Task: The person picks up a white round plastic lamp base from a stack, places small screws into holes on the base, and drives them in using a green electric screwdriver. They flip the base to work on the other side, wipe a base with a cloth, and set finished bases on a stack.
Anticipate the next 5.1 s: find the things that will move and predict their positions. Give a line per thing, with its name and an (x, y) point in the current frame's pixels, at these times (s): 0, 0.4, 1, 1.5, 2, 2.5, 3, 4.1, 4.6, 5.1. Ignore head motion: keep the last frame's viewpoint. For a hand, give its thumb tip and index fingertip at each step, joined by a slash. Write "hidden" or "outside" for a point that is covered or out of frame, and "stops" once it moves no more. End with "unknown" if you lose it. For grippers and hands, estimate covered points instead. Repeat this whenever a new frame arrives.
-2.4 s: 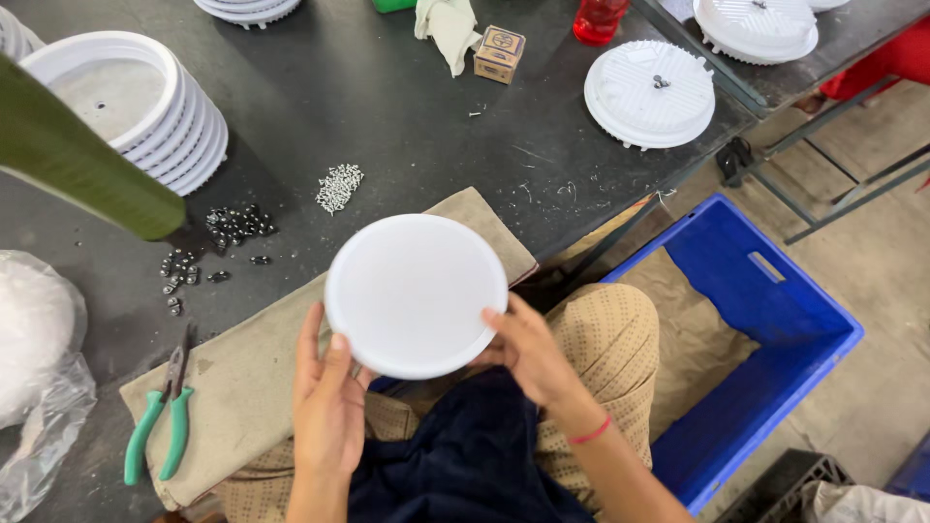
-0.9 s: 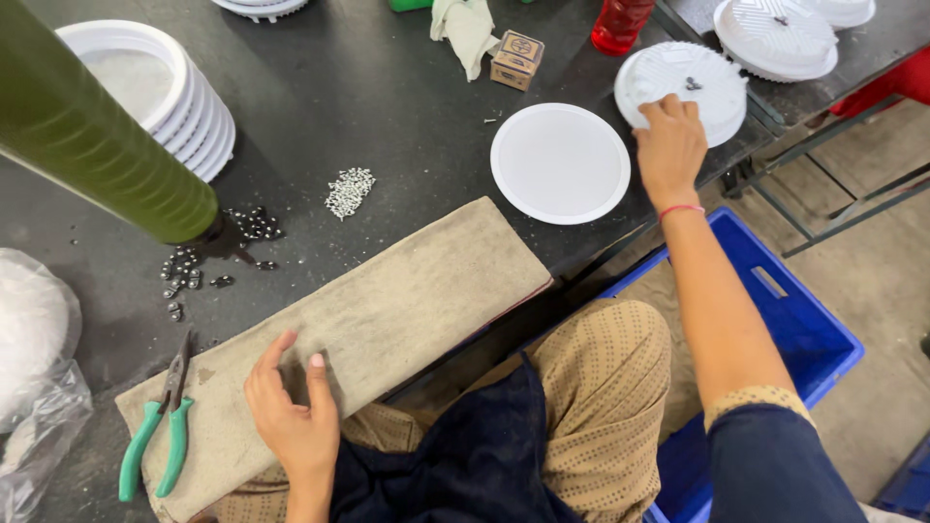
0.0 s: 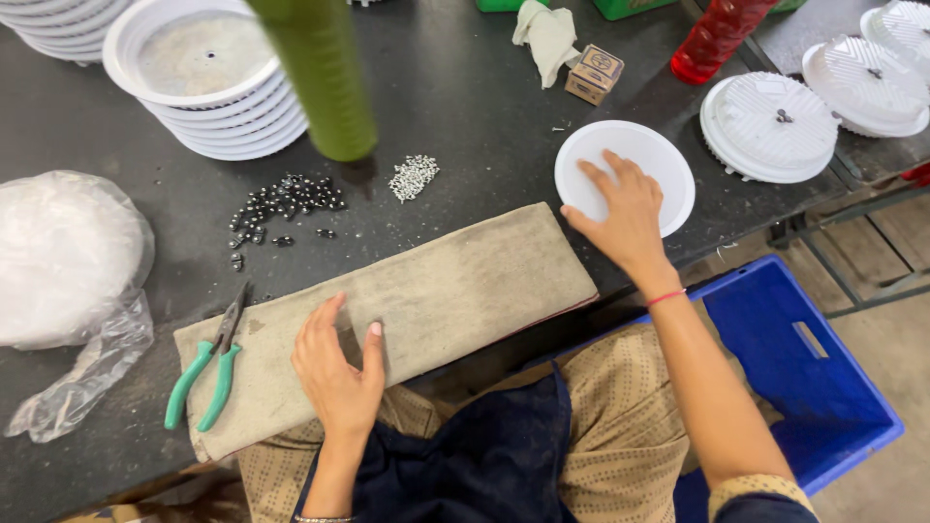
white round lamp with smooth cover: (625, 179) (660, 161) (623, 177) stops
white ribbed round lamp base: (201, 52) (201, 52) (201, 52) (201, 52) (206, 45) (121, 47) (343, 297) (403, 311) (396, 314) (391, 316)
green electric screwdriver: (320, 73) (320, 73) (320, 73) (320, 73) (320, 73) (320, 73) (320, 73) (320, 73) (509, 126) (537, 189)
left hand: (374, 327)/(338, 296) (383, 325)/(346, 292) (408, 306)/(377, 279) (319, 272)/(293, 253) (232, 97)/(228, 82) (106, 98)/(82, 86) (284, 344)/(302, 326) (418, 366)/(328, 295) (432, 382)/(330, 293) (434, 383)/(330, 296)
right hand: (566, 215)/(579, 164) (576, 149)/(586, 123) (500, 212)/(500, 198) (503, 221)/(499, 212) (499, 218)/(495, 210) (495, 220)/(490, 214) (487, 250)/(481, 234) (438, 222)/(463, 165) (361, 170)/(393, 190) (405, 231)/(428, 244)

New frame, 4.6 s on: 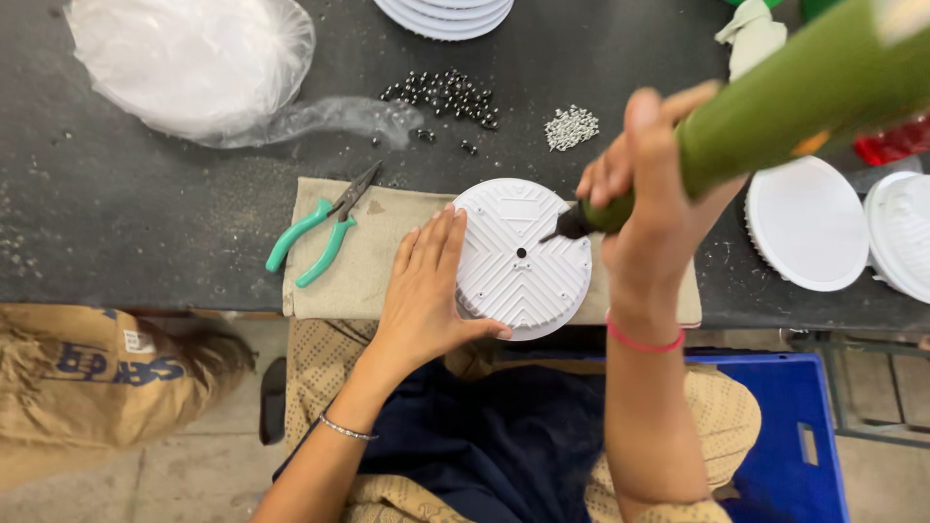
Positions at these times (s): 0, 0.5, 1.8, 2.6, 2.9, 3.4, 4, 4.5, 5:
green electric screwdriver: (756, 123) (733, 200) (706, 177) (777, 185) (809, 312) (784, 295) (793, 285) stops
small black clip with screws: hidden hidden hidden hidden hidden hidden (397, 109) (518, 255) (514, 259)
left hand: (507, 336)/(453, 208) (509, 338)/(450, 211) (502, 335)/(449, 209) (489, 299)/(447, 198) (398, 142)/(400, 132) (398, 111)/(395, 99) (406, 114)/(403, 107) (511, 263)/(517, 252) (495, 267)/(513, 256)
right hand: (642, 101)/(653, 138) (601, 183)/(611, 207) (604, 174)/(610, 201) (662, 202)/(681, 220) (769, 282)/(784, 304) (700, 281)/(721, 299) (698, 282)/(721, 296) (689, 285)/(714, 299) (697, 286)/(720, 302)

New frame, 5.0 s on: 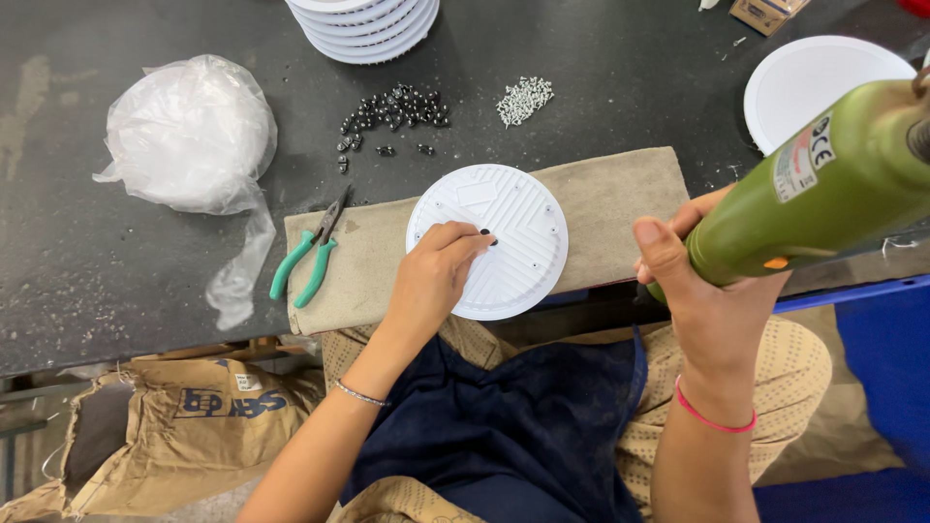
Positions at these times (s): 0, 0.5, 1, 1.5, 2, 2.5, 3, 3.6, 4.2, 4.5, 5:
white ribbed round lamp base: (487, 241) (487, 241) (481, 242) (482, 241) (483, 240) (483, 241) (484, 241) (481, 239) (483, 241) (469, 263) (470, 300)
green electric screwdriver: (799, 196) (754, 134) (645, 112) (633, 115) (627, 129) (653, 121) (643, 124) (593, 112) outside stops
small black clip with screws: (490, 243) (489, 244) (488, 246) (489, 247) (489, 244) (486, 245) (486, 245) (486, 245) (486, 245) (467, 268) hidden
left hand: (475, 255)/(487, 240) (481, 280)/(491, 243) (491, 276)/(487, 244) (493, 277)/(489, 244) (495, 278)/(491, 245) (496, 272)/(468, 225) (500, 273)/(468, 230) (515, 271)/(443, 211) (484, 344)/(497, 335) (447, 326)/(461, 312) (392, 381)/(409, 367)
right hand: (644, 222)/(677, 232) (606, 171)/(633, 189) (502, 148)/(528, 162) (502, 151)/(524, 162) (507, 160)/(526, 170) (520, 151)/(535, 165) (513, 156)/(530, 169) (486, 156)/(508, 164) (584, 144)/(565, 138) (567, 179)/(552, 180) (590, 177)/(552, 188)

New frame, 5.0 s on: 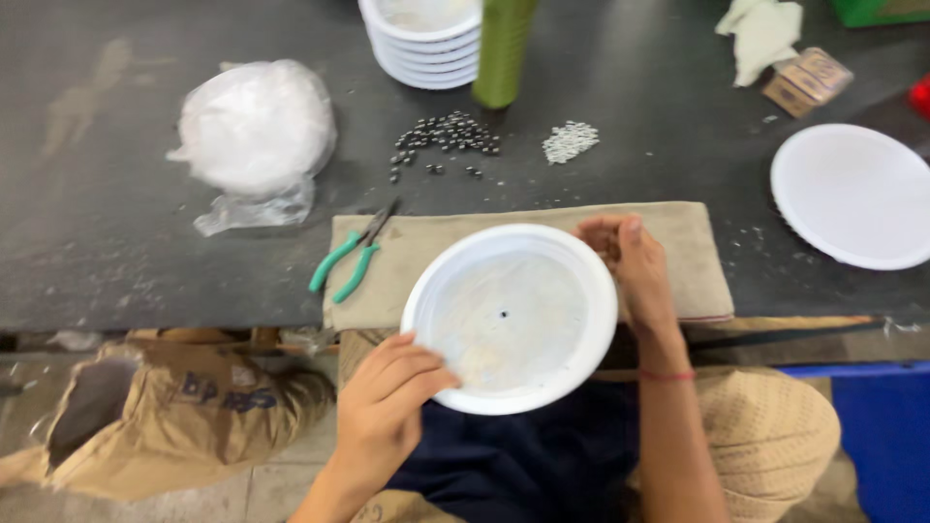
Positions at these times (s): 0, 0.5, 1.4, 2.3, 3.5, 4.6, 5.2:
white ribbed round lamp base: (509, 318) (534, 259) stops
translucent white diffuser disc: hidden hidden (262, 122) (226, 116) (782, 258) (613, 266) (401, 294)
left hand: (419, 387)/(439, 375) (465, 298)/(482, 290) (285, 164)/(272, 162) (186, 130)/(155, 124) (374, 283)/(368, 253) (432, 296)/(489, 250) (330, 267)/(364, 259)
right hand: (627, 220)/(587, 225) (607, 245)/(609, 224) (646, 225)/(646, 217) (647, 228)/(646, 218) (785, 282)/(815, 265) (677, 345)/(684, 336) (720, 80)/(739, 57)

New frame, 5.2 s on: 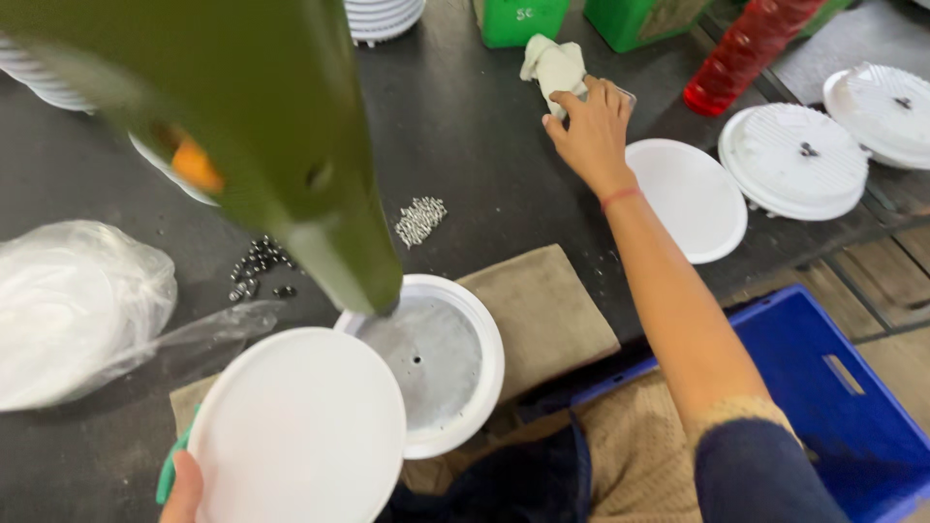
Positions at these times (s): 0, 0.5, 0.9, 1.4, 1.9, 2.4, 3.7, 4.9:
translucent white diffuser disc: (295, 431) (369, 434) (367, 422) (425, 387) (451, 408) (455, 390) (343, 385) (333, 413)
small white wiping cloth: (555, 68) (552, 71) (557, 56) (587, 283) (483, 364) (416, 442) (534, 327) (419, 231)
left hand: (192, 440)/(239, 406) (265, 420)/(312, 390) (271, 422)/(321, 392) (323, 393)/(370, 347) (368, 409)/(408, 355) (370, 395)/(407, 346) (236, 430)/(273, 371) outside/(29, 515)
right hand: (540, 117)/(549, 94) (545, 83)/(563, 70) (524, 96)/(555, 76) (661, 247)/(638, 219) (488, 385)/(498, 337) (437, 442)/(411, 405) (555, 326)/(569, 282) (432, 426)/(426, 392)

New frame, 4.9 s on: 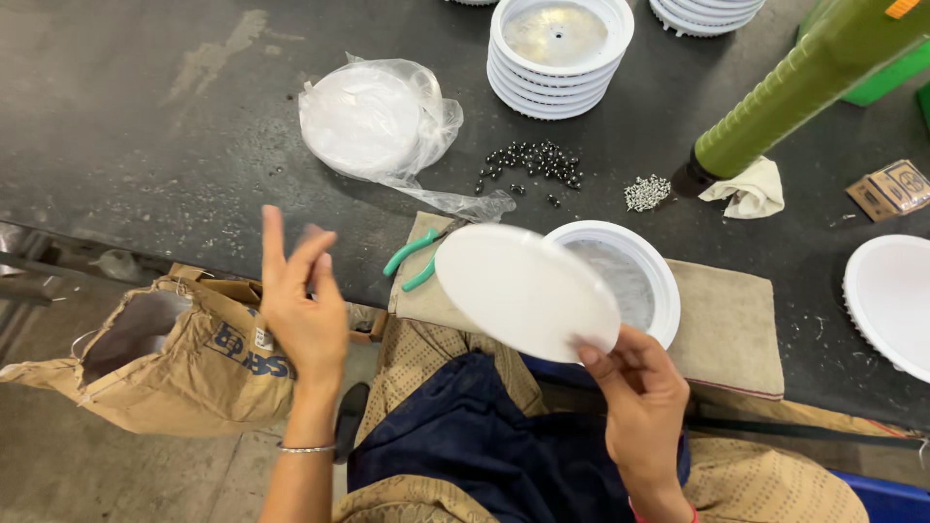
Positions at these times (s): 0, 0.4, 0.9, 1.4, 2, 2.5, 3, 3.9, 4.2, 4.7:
translucent white diffuser disc: (527, 292) (526, 299) (542, 309) (504, 303) (480, 306) (569, 366) (592, 359) (599, 299) stops
left hand: (329, 249)/(330, 231) (345, 254)/(341, 236) (432, 326)/(466, 255) (392, 290)/(426, 238) (380, 285)/(401, 236) (483, 337)/(499, 321) (498, 334)/(520, 309) (540, 297)/(532, 276) stops
right hand: (588, 352)/(599, 324) (586, 343)/(586, 323) (571, 337)/(578, 304) (560, 335)/(557, 313) (561, 334)/(557, 307) (657, 399)/(673, 377) (671, 401)/(693, 379) (672, 323)/(678, 307) stops

